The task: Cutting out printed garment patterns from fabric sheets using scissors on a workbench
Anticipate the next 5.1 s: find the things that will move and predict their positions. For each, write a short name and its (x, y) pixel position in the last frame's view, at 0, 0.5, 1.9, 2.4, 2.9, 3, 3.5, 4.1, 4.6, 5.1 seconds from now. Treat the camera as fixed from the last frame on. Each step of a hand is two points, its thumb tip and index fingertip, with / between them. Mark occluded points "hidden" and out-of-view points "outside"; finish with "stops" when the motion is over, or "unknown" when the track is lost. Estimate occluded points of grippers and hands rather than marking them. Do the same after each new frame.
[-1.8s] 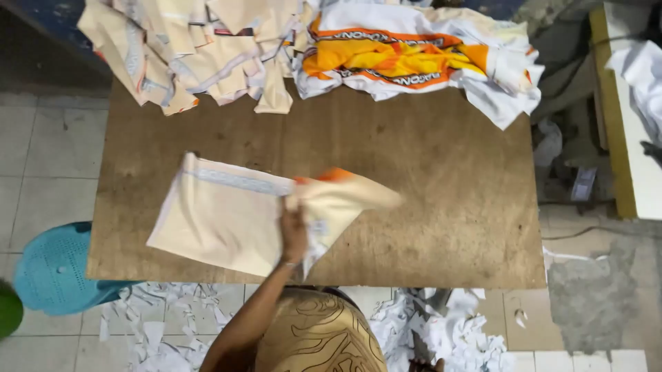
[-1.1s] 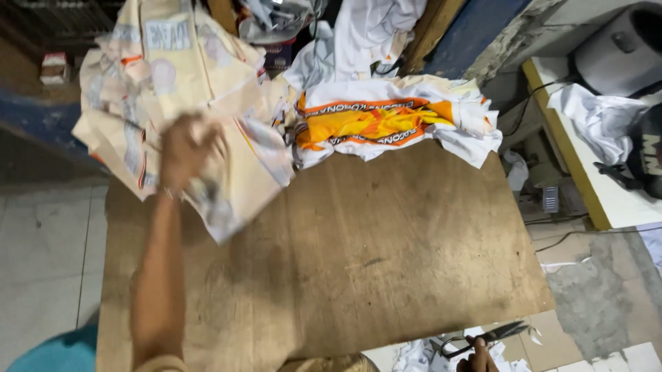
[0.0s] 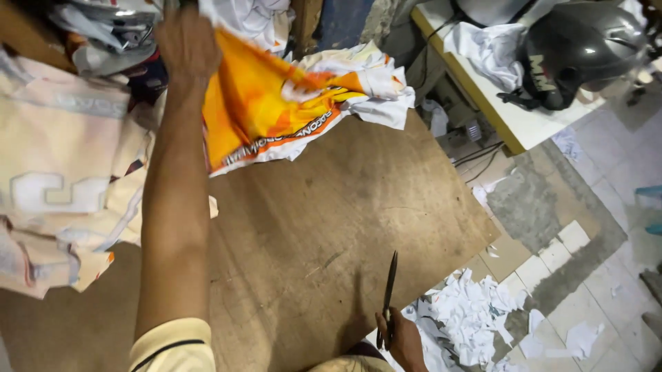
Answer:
orange jersey panel printed SALUDO 19: (271, 93) (339, 171) (311, 259) (287, 193) (313, 240) (302, 239) (282, 218) (288, 270) (318, 326) (317, 291)
black-handled tailor scissors: (388, 302) (409, 235) (422, 173) stops
left hand: (202, 35)/(204, 39) (162, 240)/(152, 237) (303, 283)/(276, 280) unknown
right hand: (377, 315)/(384, 320) (414, 248)/(413, 246) (403, 233)/(401, 228) (492, 100)/(489, 85) (534, 135)/(532, 121) (474, 170)/(471, 160) (413, 231)/(416, 212) (448, 253)/(445, 249) (494, 302)/(487, 288) (435, 220)/(443, 234)

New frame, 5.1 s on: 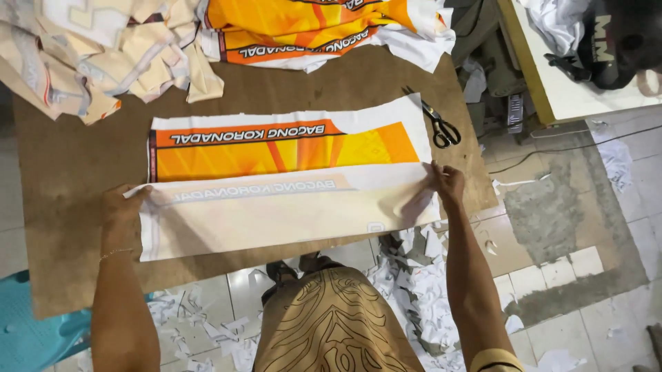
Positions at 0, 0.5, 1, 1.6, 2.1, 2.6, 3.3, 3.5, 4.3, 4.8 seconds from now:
orange jersey panel printed SALUDO 19: (290, 181) (289, 183) (288, 171) (285, 183) (285, 179) (281, 178) (261, 171) (261, 173) (278, 167) (278, 167)
left hand: (151, 186)/(144, 191) (147, 150)/(143, 152) (170, 132)/(159, 131) (147, 168)/(135, 156) (142, 152)/(124, 141) (132, 145)/(121, 145) (156, 206)/(132, 202) (148, 223)/(119, 215) (309, 212)/(297, 196) (397, 209)/(396, 192)
right hand: (430, 161)/(434, 177) (421, 130)/(423, 137) (406, 117)/(417, 111) (403, 124)/(410, 112) (407, 115)/(411, 104) (406, 114)/(413, 103) (416, 189)/(420, 192) (415, 187)/(416, 187) (414, 187)/(418, 185) (432, 139)/(437, 132)

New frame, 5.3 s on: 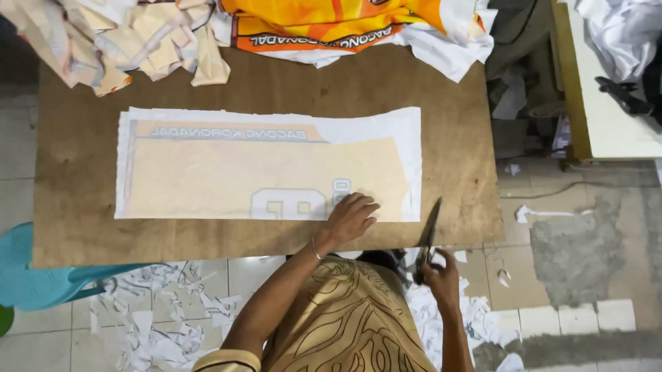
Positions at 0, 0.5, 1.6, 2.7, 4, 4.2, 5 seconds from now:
black-handled tailor scissors: (428, 243) (402, 246) (389, 224) (411, 221) (409, 172) (408, 177) (424, 133)
left hand: (375, 218)/(378, 205) (378, 217)/(380, 189) (379, 217)/(382, 182) (380, 216)/(382, 182) (376, 219)/(383, 192) (377, 219)/(383, 192) (408, 198)/(393, 173)
right hand: (423, 262)/(435, 249) (386, 273)/(404, 265) (369, 232)/(378, 246) (400, 254)/(417, 246) (409, 198)/(413, 188) (409, 195)/(410, 189) (441, 151)/(430, 123)

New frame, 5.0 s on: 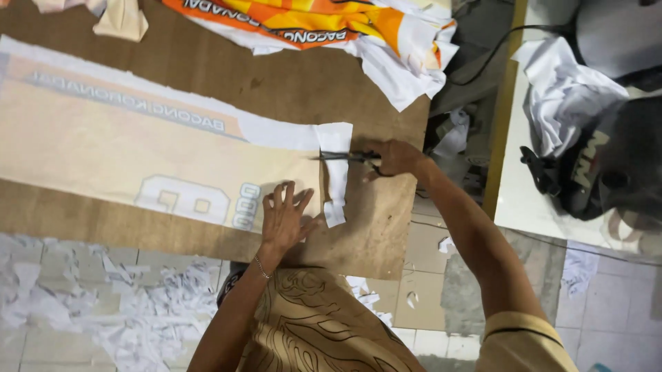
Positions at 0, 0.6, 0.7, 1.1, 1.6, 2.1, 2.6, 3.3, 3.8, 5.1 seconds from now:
black-handled tailor scissors: (352, 157) (331, 148) (325, 148) (315, 150) (295, 150) (266, 162) (245, 155) (263, 123) (240, 114) (184, 103)
left hand: (317, 221)/(310, 191) (327, 217)/(312, 190) (327, 216)/(312, 189) (327, 216)/(315, 189) (244, 186)/(232, 173) (218, 192)/(217, 172) (212, 191)/(214, 173) (215, 188)/(217, 168) (214, 189)/(215, 169) (125, 153)/(123, 137)
right hand: (362, 181)/(363, 147) (347, 174)/(345, 146) (339, 173)/(338, 146) (328, 172)/(330, 148) (304, 177)/(313, 152) (259, 188)/(284, 182) (229, 174)/(250, 173) (265, 146)/(279, 123) (243, 141)/(258, 118) (189, 126)/(202, 110)

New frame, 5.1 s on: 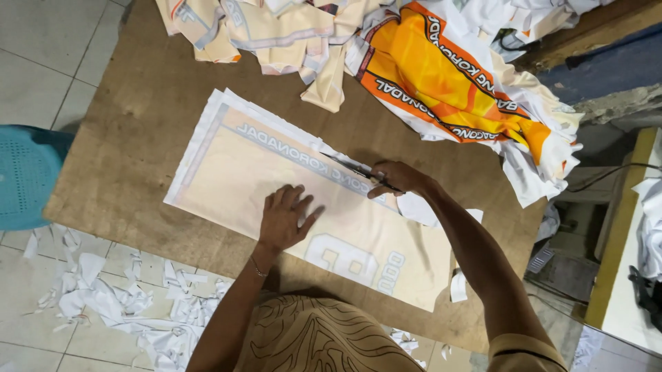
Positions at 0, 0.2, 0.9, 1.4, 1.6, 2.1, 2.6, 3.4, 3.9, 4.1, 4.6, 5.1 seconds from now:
orange jersey panel printed SALUDO 19: (308, 205) (308, 205) (308, 205) (308, 205) (308, 205) (308, 205) (308, 205) (326, 210) (372, 215) stops
black-handled tailor scissors: (362, 174) (348, 165) (315, 149) (297, 139) (274, 131) (254, 120) (391, 201) (412, 247) (351, 303) (279, 313) (221, 291) (223, 278)
left hand: (319, 216)/(313, 198) (317, 216)/(312, 199) (314, 219)/(309, 200) (313, 218)/(308, 199) (313, 218)/(307, 199) (314, 220)/(308, 199) (316, 224)/(312, 200) (333, 261)/(328, 237) (253, 268)/(252, 248) (227, 268)/(227, 252) (206, 263)/(216, 251) (222, 247)/(212, 218)
right hand: (368, 198)/(372, 180) (354, 191)/(360, 174) (319, 178)/(331, 159) (300, 169)/(312, 147) (277, 163)/(294, 140) (252, 150)/(272, 129) (389, 213)/(388, 206) (412, 272)/(424, 259) (339, 330)/(349, 318) (265, 339)/(275, 325) (203, 299)/(213, 299) (201, 292)/(215, 294)

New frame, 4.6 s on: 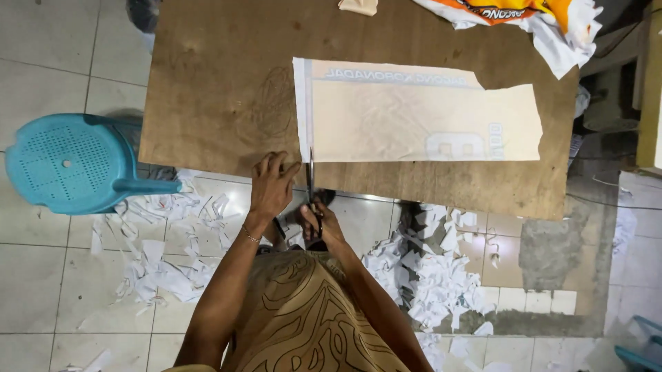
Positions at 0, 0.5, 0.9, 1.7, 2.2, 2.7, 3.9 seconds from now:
orange jersey panel printed SALUDO 19: (416, 116) (416, 116) (416, 116) (416, 116) (416, 116) (416, 116) (454, 113)
black-handled tailor scissors: (311, 198) (311, 184) (309, 167) (310, 138) (310, 110) (335, 73) (570, 171)
short narrow white fabric strip: (301, 112) (299, 106) (299, 108) (299, 109) (300, 110) (303, 131) hidden
left hand: (291, 178)/(298, 164) (301, 160)/(285, 137) (301, 163)/(283, 138) (300, 162)/(283, 140) (299, 163)/(283, 139) (309, 191)/(309, 182) (526, 117)/(523, 106)
right hand: (300, 204)/(303, 211) (299, 195)/(305, 205) (302, 172)/(305, 189) (299, 139)/(306, 154) (302, 102)/(302, 129) (317, 77)/(330, 88) (558, 173)/(559, 176)

